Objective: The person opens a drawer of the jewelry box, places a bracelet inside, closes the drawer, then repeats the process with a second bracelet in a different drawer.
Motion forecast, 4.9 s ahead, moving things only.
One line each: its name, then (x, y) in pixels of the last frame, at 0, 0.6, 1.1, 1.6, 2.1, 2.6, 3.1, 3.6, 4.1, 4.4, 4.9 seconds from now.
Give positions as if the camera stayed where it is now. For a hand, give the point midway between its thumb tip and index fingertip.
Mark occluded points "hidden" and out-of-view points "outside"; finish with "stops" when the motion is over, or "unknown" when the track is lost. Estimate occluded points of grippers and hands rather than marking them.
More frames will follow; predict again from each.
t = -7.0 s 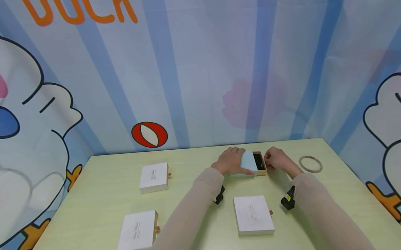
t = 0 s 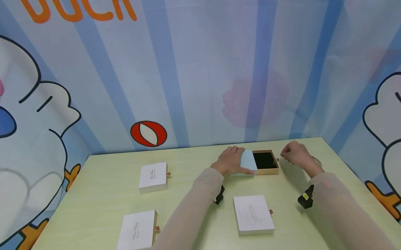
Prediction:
right hand: (274, 153) (286, 150) (295, 152) (297, 156) (297, 160) (298, 162) (297, 162) (296, 161) (297, 155) (297, 154) (295, 152)

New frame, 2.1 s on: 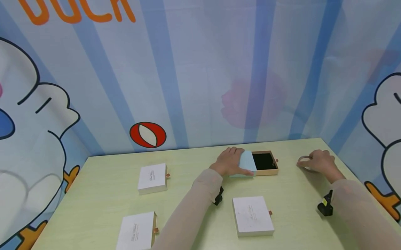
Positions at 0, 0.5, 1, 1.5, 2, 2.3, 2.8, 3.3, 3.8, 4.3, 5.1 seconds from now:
gray bangle bracelet: (309, 163) (309, 163) (309, 164) (309, 164) (310, 162) (309, 160) (308, 159) (305, 157) (299, 156) (291, 155) (283, 156)
right hand: (296, 161) (297, 162) (296, 162) (295, 162) (296, 155) (296, 154) (295, 152) (292, 151) (286, 151) (278, 150) (271, 151)

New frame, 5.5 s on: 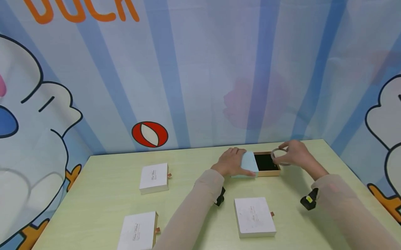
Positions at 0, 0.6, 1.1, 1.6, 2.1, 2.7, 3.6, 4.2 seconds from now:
gray bangle bracelet: (281, 157) (274, 158) (270, 159) (267, 160) (266, 161) stops
right hand: (269, 153) (263, 154) (259, 155) (256, 156) (255, 157) (253, 159) (254, 161) (258, 153)

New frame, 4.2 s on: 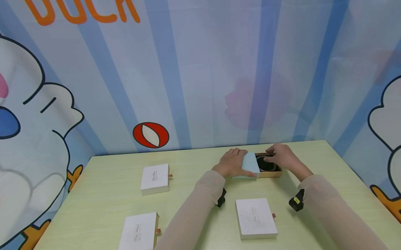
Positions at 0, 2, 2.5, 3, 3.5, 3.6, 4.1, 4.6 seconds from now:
right hand: (259, 154) (274, 161) stops

